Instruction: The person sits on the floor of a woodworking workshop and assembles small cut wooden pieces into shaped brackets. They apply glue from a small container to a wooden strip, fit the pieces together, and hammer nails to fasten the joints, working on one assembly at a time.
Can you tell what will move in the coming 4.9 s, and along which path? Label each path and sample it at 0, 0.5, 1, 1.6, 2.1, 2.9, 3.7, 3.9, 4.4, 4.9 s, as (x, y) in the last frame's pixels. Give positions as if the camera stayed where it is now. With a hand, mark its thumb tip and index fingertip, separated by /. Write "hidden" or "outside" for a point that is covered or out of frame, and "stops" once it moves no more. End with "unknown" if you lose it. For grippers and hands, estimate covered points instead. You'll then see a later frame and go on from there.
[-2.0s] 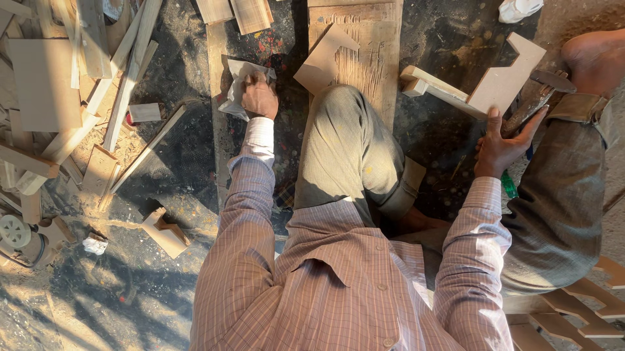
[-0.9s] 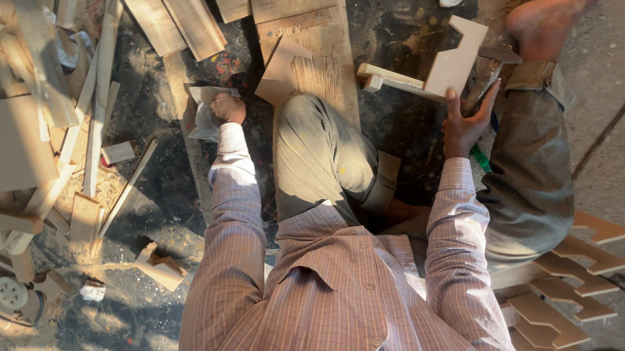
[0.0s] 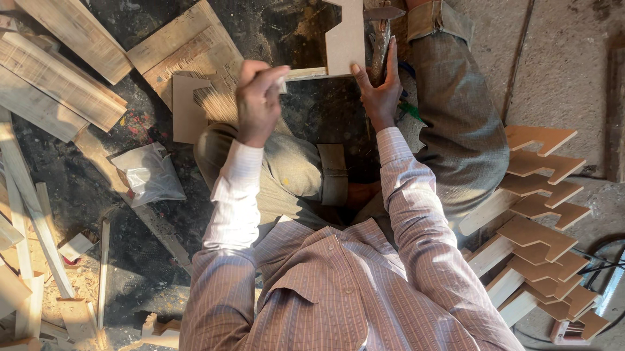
hammer with wooden handle: (380, 39) (398, 23) (403, 22) (404, 25) (403, 25) (360, 68) (353, 65) (361, 63) (348, 65) (380, 31)
wooden bracket assembly: (330, 62) (355, 42) (361, 40) (362, 42) (362, 42) (333, 50) (326, 44) (324, 42) (321, 40) (328, 44)
left hand: (279, 75)/(286, 69) (348, 50)/(357, 40) (358, 48)/(361, 47) (358, 51)/(361, 51) (358, 53)/(362, 51) (336, 61)/(333, 50) (330, 57)/(325, 45) (328, 57)/(323, 44) (325, 58)/(319, 42) (327, 62)/(324, 33)
right hand: (354, 67)/(395, 37) (370, 51)/(411, 21) (374, 45)/(416, 16) (375, 43)/(418, 12) (374, 46)/(417, 16) (366, 92)/(376, 65) (360, 93)/(369, 65) (360, 89)/(375, 61) (355, 96)/(363, 68) (366, 60)/(397, 31)

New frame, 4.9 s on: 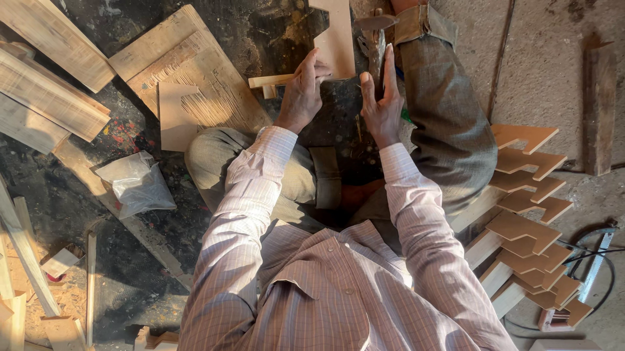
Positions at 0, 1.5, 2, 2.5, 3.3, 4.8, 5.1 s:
hammer with wooden handle: (376, 47) (368, 71) (386, 90) (351, 82) (378, 79) hidden hidden
wooden bracket assembly: (322, 60) (326, 64) (325, 65) (325, 62) (327, 65) (323, 92) (329, 129)
left hand: (322, 78)/(317, 49) (326, 82)/(316, 32) (321, 84)/(313, 36) (322, 86)/(313, 37) (323, 87)/(312, 39) (325, 183)/(310, 127) (333, 290)/(324, 238)
right hand: (362, 77)/(393, 46) (365, 103)/(383, 75) (360, 110)/(379, 81) (353, 118)/(363, 90) (361, 115)/(380, 86) (369, 160)/(401, 130) (357, 330)/(368, 282)

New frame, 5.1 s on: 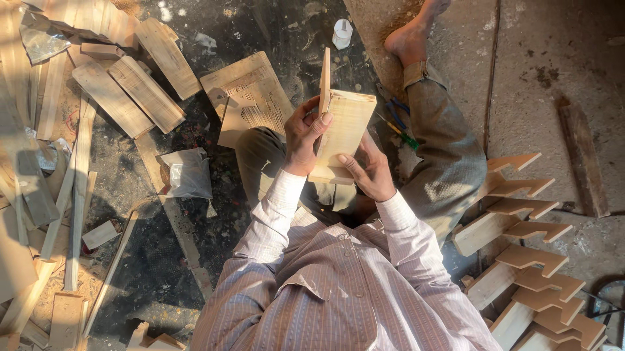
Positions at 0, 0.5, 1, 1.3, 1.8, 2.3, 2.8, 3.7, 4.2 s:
wooden bracket assembly: (341, 127) (343, 144) (342, 140) (340, 102) (331, 91) stops
small white glue cup: (342, 34) (342, 34) (342, 34) (342, 34) (342, 34) (342, 34) (345, 21) (318, 121) (323, 139)
left hand: (327, 117)/(325, 99) (316, 165)/(323, 147) (307, 155)/(314, 132) (287, 125)/(280, 103) (290, 94)/(282, 72) (292, 81)/(283, 54) (291, 75)/(282, 50) (287, 126)/(262, 94) (290, 170)/(276, 147)
right hand: (341, 156)/(351, 121) (336, 208)/(350, 164) (330, 170)/(335, 137) (337, 106)/(334, 86) (333, 62)/(321, 53) (324, 4)/outside outside (283, 140)/(283, 103) (282, 187)/(289, 158)

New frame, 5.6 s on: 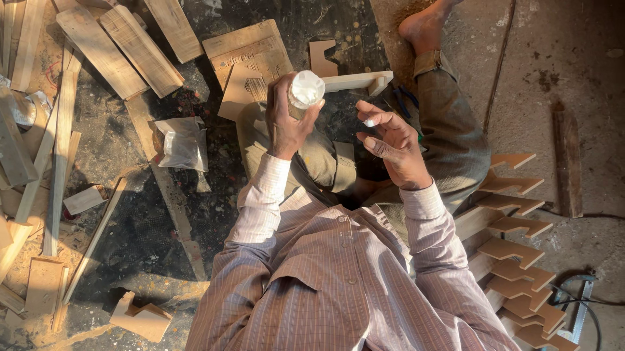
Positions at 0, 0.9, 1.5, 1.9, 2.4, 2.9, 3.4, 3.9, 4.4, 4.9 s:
small white glue cup: (306, 92) outside outside stops
left hand: (318, 104)/(293, 76) outside (295, 15)/(279, 3) (296, 15)/(280, 3) (295, 14)/(279, 3) (294, 12)/(278, 2) (295, 13)/(280, 3) stops
right hand: (366, 142)/(369, 125) (353, 65)/(356, 46) (314, 73)/(322, 33) (326, 78)/(328, 38) (314, 83)/(322, 38) (304, 79)/(311, 34) (318, 74)/(316, 38) (306, 81)/(303, 42) (336, 74)/(331, 41) (335, 78)/(333, 41)

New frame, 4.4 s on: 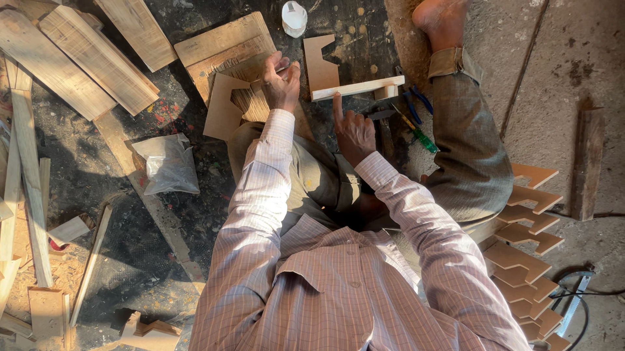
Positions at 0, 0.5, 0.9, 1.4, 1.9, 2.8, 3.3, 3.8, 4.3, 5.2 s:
notched MDF side panel: (222, 106) (222, 106) (222, 106) (225, 103) (214, 71) (326, 58) (327, 60) stops
left hand: (297, 61)/(279, 48) (298, 60)/(280, 47) (297, 60)/(280, 47) (219, 123)/(187, 114) (216, 115)/(216, 110) (324, 80)/(318, 68) (330, 93)/(330, 73) (329, 95)/(329, 77) (332, 95)/(332, 75) (324, 95)/(329, 79)
right hand: (344, 122)/(339, 91) (343, 125)/(341, 90) (341, 122)/(347, 96) (347, 152)/(362, 123) (351, 128)/(371, 94) (336, 65)/(356, 15) (337, 69)/(358, 21) (336, 82)/(356, 27) stops

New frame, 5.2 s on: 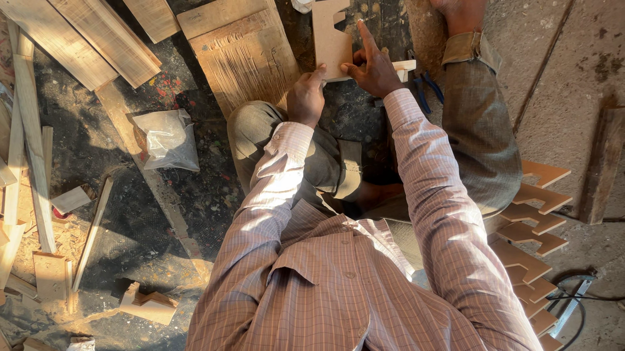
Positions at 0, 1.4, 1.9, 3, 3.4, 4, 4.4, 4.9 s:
notched MDF side panel: (332, 41) (334, 47) (333, 47) (326, 50) (332, 53) stops
left hand: (322, 74)/(328, 56) (325, 74)/(330, 61) (277, 89)/(272, 73) (189, 123)/(181, 123) (197, 121)/(178, 123) (203, 123)/(189, 124) (197, 124)/(188, 115) (195, 116)/(184, 106)
right hand: (333, 63)/(359, 5) (334, 68)/(360, 10) (338, 67)/(359, 11) (333, 68)/(353, 17) (335, 72)/(356, 18) stops

